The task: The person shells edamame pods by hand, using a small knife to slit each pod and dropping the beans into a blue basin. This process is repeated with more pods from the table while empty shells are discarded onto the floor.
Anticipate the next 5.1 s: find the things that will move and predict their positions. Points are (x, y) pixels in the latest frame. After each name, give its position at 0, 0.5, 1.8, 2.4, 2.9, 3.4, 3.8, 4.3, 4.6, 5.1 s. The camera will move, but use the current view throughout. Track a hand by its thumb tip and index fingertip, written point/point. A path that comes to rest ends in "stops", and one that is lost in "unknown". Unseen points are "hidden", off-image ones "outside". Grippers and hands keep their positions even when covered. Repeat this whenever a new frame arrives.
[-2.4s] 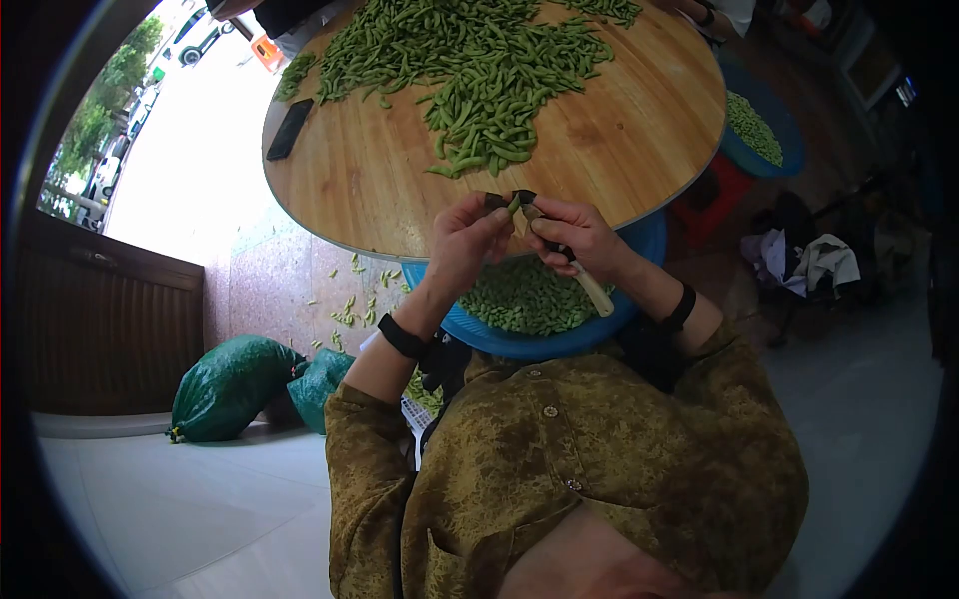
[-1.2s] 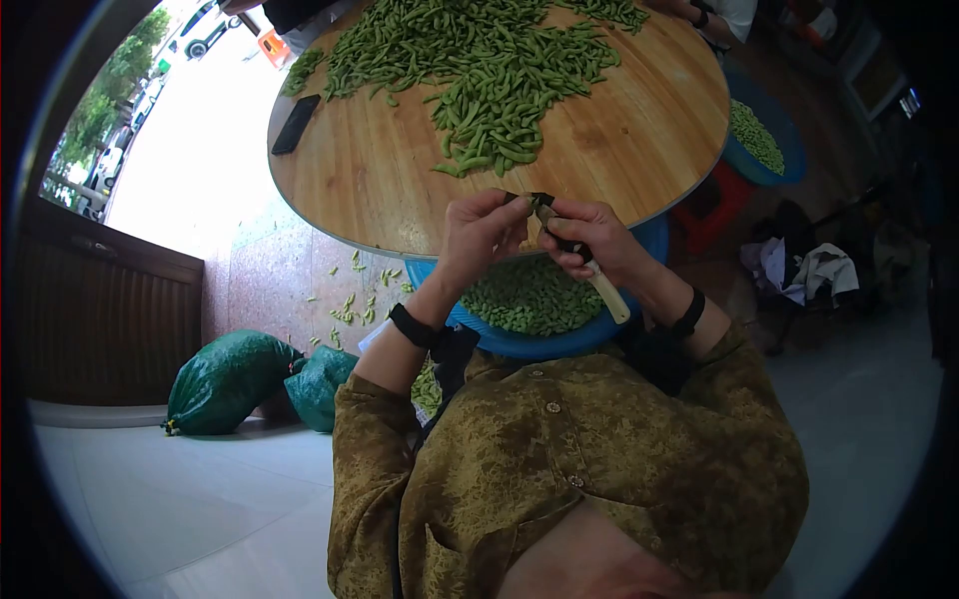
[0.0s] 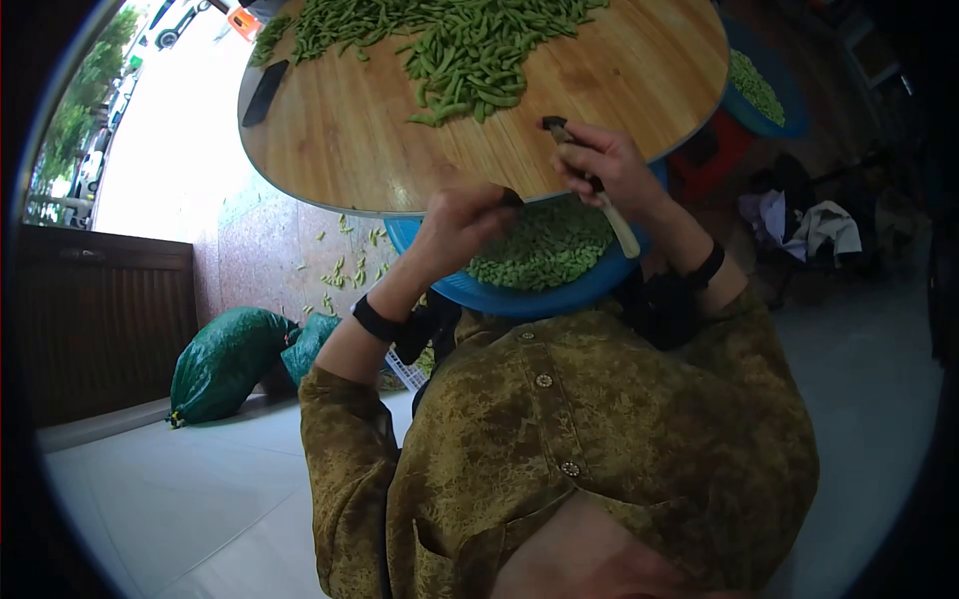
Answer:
small knife with cream handle: (596, 189) (610, 198) (569, 192) (577, 203) (580, 210) (576, 210) (579, 198) (579, 203) (583, 208) (587, 213)
green edamame pod: hidden hidden hidden (515, 137) (524, 138) (512, 135) (530, 156) (539, 169) (538, 177) (544, 189)
left hand: (505, 216)/(507, 210) (523, 258)/(516, 251) (458, 112)/(448, 105) (503, 143)/(507, 159) (506, 147)/(510, 162) (506, 154)/(500, 167) (513, 165)/(520, 191) (523, 177)/(532, 198) (537, 190)/(526, 198) (535, 200)/(526, 214)
right hand: (566, 151)/(547, 141) (580, 155)/(551, 138) (540, 148)/(519, 138) (547, 155)/(532, 162) (550, 150)/(526, 151) (546, 149)/(535, 159) (541, 161)/(538, 165) (550, 170)/(548, 172) (549, 176)/(547, 181) (556, 191)/(556, 191)

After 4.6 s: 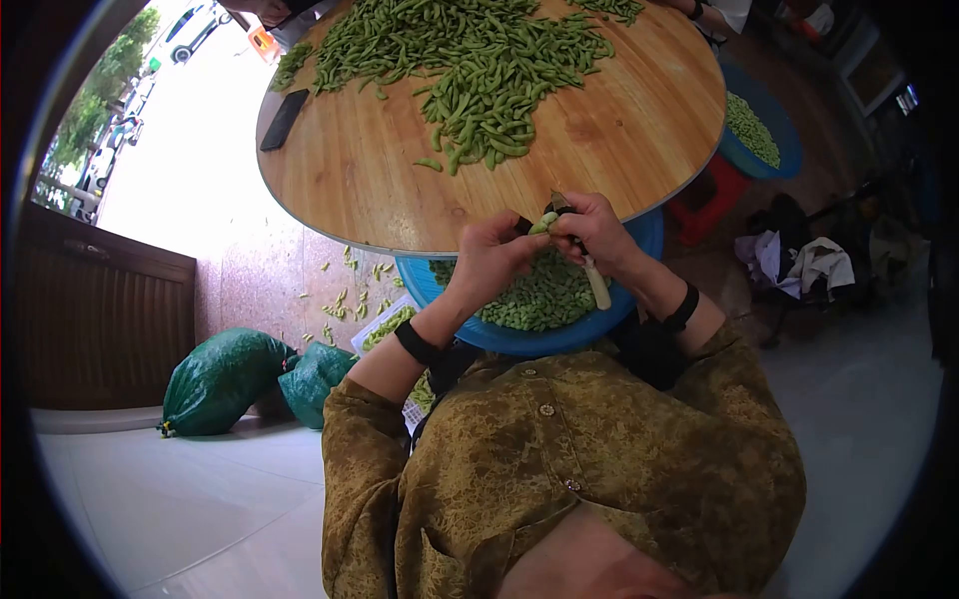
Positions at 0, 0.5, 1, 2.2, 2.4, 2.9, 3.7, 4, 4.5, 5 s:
small knife with cream handle: (584, 255) (588, 260) (563, 250) (565, 259) (555, 244) (586, 259) (572, 272) (573, 274) (579, 275) (588, 280)
green edamame pod: (544, 225) (549, 236) (540, 266) (402, 272) hidden hidden hidden hidden hidden hidden
green edamame pod: (429, 163) (429, 163) (429, 163) (429, 163) (429, 163) (458, 176) (519, 204) (520, 209) (522, 215) (530, 223)
left hand: (543, 237)/(532, 245) (540, 246)/(532, 259) (537, 273)/(522, 277) (388, 295)/(381, 285) (372, 236)/(373, 221) (443, 172)/(442, 175) (509, 219)/(517, 221) (510, 226)/(516, 227) (511, 230)/(515, 229) (511, 231)/(519, 237)
right hand: (554, 224)/(552, 229) (561, 238)/(561, 238) (549, 267)/(547, 255) (561, 271)/(550, 260) (546, 263)/(545, 252) (548, 221)/(542, 226) (545, 221)/(522, 224) (545, 226)/(516, 219) (545, 237)/(526, 236) (556, 234)/(531, 232)

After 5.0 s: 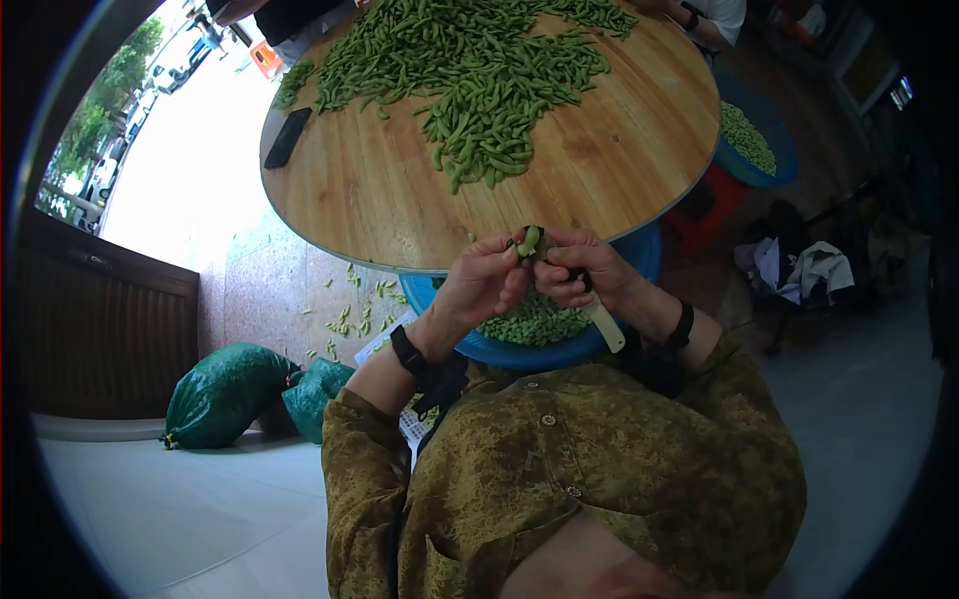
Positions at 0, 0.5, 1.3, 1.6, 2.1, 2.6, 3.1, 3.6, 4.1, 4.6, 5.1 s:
small knife with cream handle: (586, 295) (573, 287) (543, 273) (536, 276) (544, 279) (520, 232) (569, 268) (572, 278) (574, 282) (576, 284) (584, 284)
green edamame pod: (529, 241) (522, 225) (528, 283) (525, 286) (410, 285) hidden hidden hidden hidden hidden hidden
left hand: (510, 249)/(519, 254) (513, 238)/(510, 245) (530, 288)/(535, 289) (528, 289)/(526, 294) (402, 295)/(414, 297) (417, 214)/(414, 208) (454, 189)/(447, 191) (500, 222)/(501, 229) (505, 224)/(505, 229) (504, 227)/(508, 232) (516, 238)/(510, 229)
right hand: (554, 251)/(530, 249) (545, 238)/(523, 229) (544, 288)/(543, 264) (541, 292)/(534, 268) (543, 288)/(541, 269) (477, 261)/(472, 246) (530, 239)/(525, 243) (537, 236)/(522, 243) (542, 241)/(512, 235) (542, 241)/(516, 238) (547, 230)/(520, 226)

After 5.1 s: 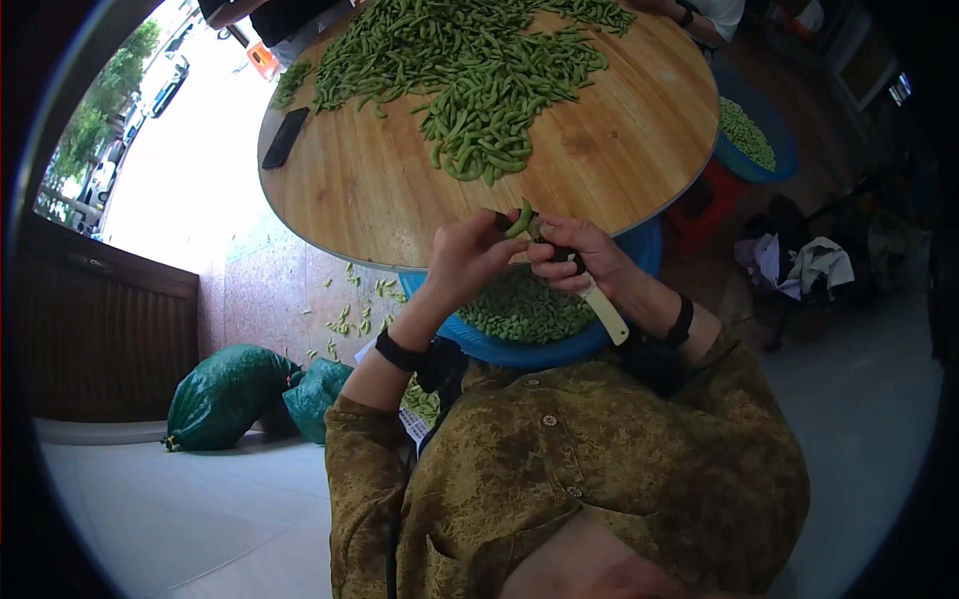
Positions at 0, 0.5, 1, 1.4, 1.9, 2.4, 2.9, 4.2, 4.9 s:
small knife with cream handle: (584, 282) (583, 283) (575, 289) (575, 280) (586, 290) (577, 248) (579, 250) (573, 278) (580, 279)
green edamame pod: (520, 222) (528, 207) (527, 222) (531, 235) (538, 229) (542, 235) (532, 269) hidden hidden
left hand: (516, 236)/(509, 227) (508, 216)/(517, 217) (518, 224)/(528, 227) (522, 232)/(532, 231) (536, 233)/(533, 232) (534, 240)/(539, 242) (509, 273)/(516, 265) (508, 233)/(501, 232) (506, 237)/(507, 228)
right hand: (547, 227)/(519, 223) (552, 226)/(532, 226) (543, 249)/(536, 257) (545, 260)/(541, 257) (554, 251)/(550, 256) (549, 245)/(560, 224) (558, 261)/(565, 250) (542, 237)/(516, 229) (544, 236)/(516, 231)

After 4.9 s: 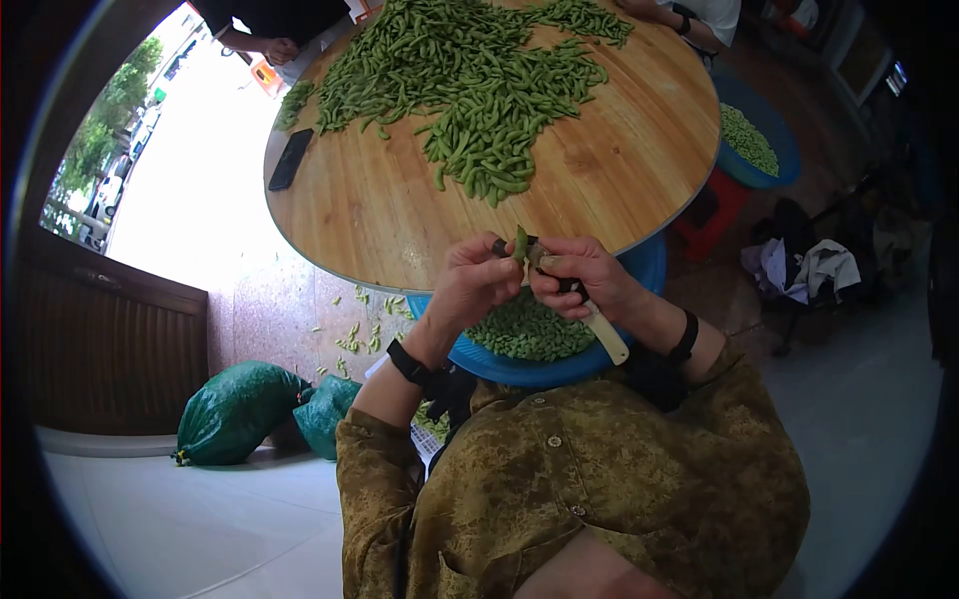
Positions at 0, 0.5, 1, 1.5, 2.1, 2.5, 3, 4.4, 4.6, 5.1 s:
small knife with cream handle: (583, 302) (586, 303) (591, 297) (564, 246) (552, 262) (556, 266) (589, 290) (580, 309) (564, 307) (582, 308)
green edamame pod: (520, 244) (530, 239) (534, 233) (540, 250) (539, 275) (539, 284) (539, 279) (525, 295) hidden hidden
left hand: (509, 261)/(510, 253) (531, 258)/(519, 247) (517, 241)/(525, 247) (528, 265)/(531, 263) (534, 287)/(533, 279) (526, 291)/(541, 278) (524, 287)/(536, 292) (514, 301)/(507, 283) (443, 319)/(441, 309) (437, 180)/(438, 175)
right hand: (547, 261)/(519, 257) (555, 249)/(533, 247) (562, 251)/(547, 250) (539, 258)/(550, 230) (545, 274)/(551, 252) (549, 279)/(555, 260) (546, 270)/(550, 270) (535, 289)/(532, 292) (523, 281)/(514, 283) (547, 281)/(535, 278)

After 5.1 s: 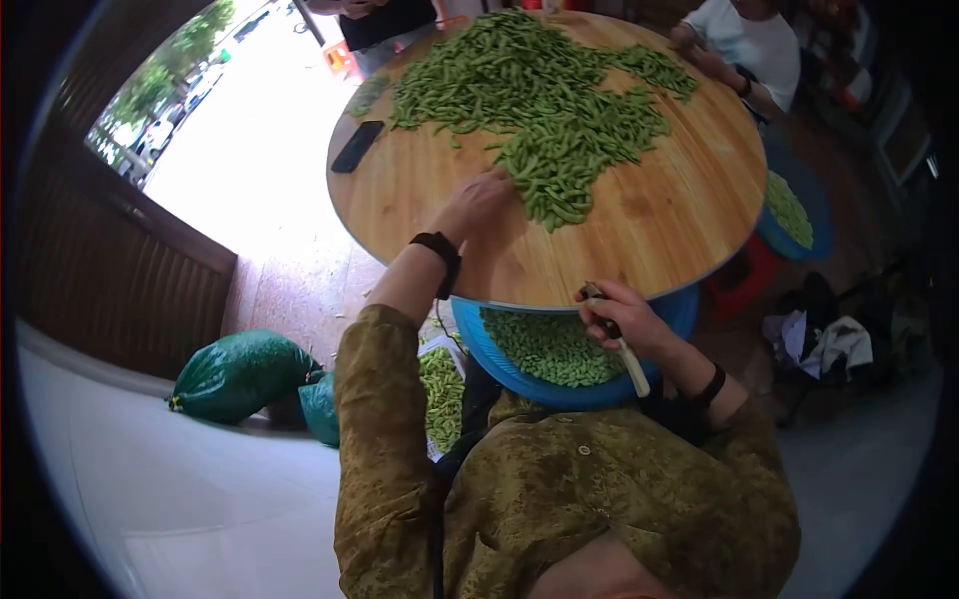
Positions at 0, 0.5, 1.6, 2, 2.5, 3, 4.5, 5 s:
small knife with cream handle: (617, 338) (618, 327) (620, 340) (621, 338) (623, 341) (624, 344) (615, 334) (612, 316)
green edamame pod: hidden (560, 255) (573, 281) (580, 273) (581, 276) (583, 268) (587, 307) (562, 287)
left hand: (501, 197)/(502, 193) (548, 264)/(548, 271) (555, 285)/(564, 286) (575, 284)/(564, 278) (575, 292)/(569, 279) (568, 280)/(576, 289) (585, 321)/(588, 299) (556, 291)/(563, 292)
right hand: (591, 308)/(580, 304) (600, 284)/(581, 281) (599, 293)/(570, 281) (603, 284)/(579, 271) (602, 286)/(579, 273) (605, 284)/(591, 284) (599, 293)/(592, 291) (587, 316)/(580, 302)

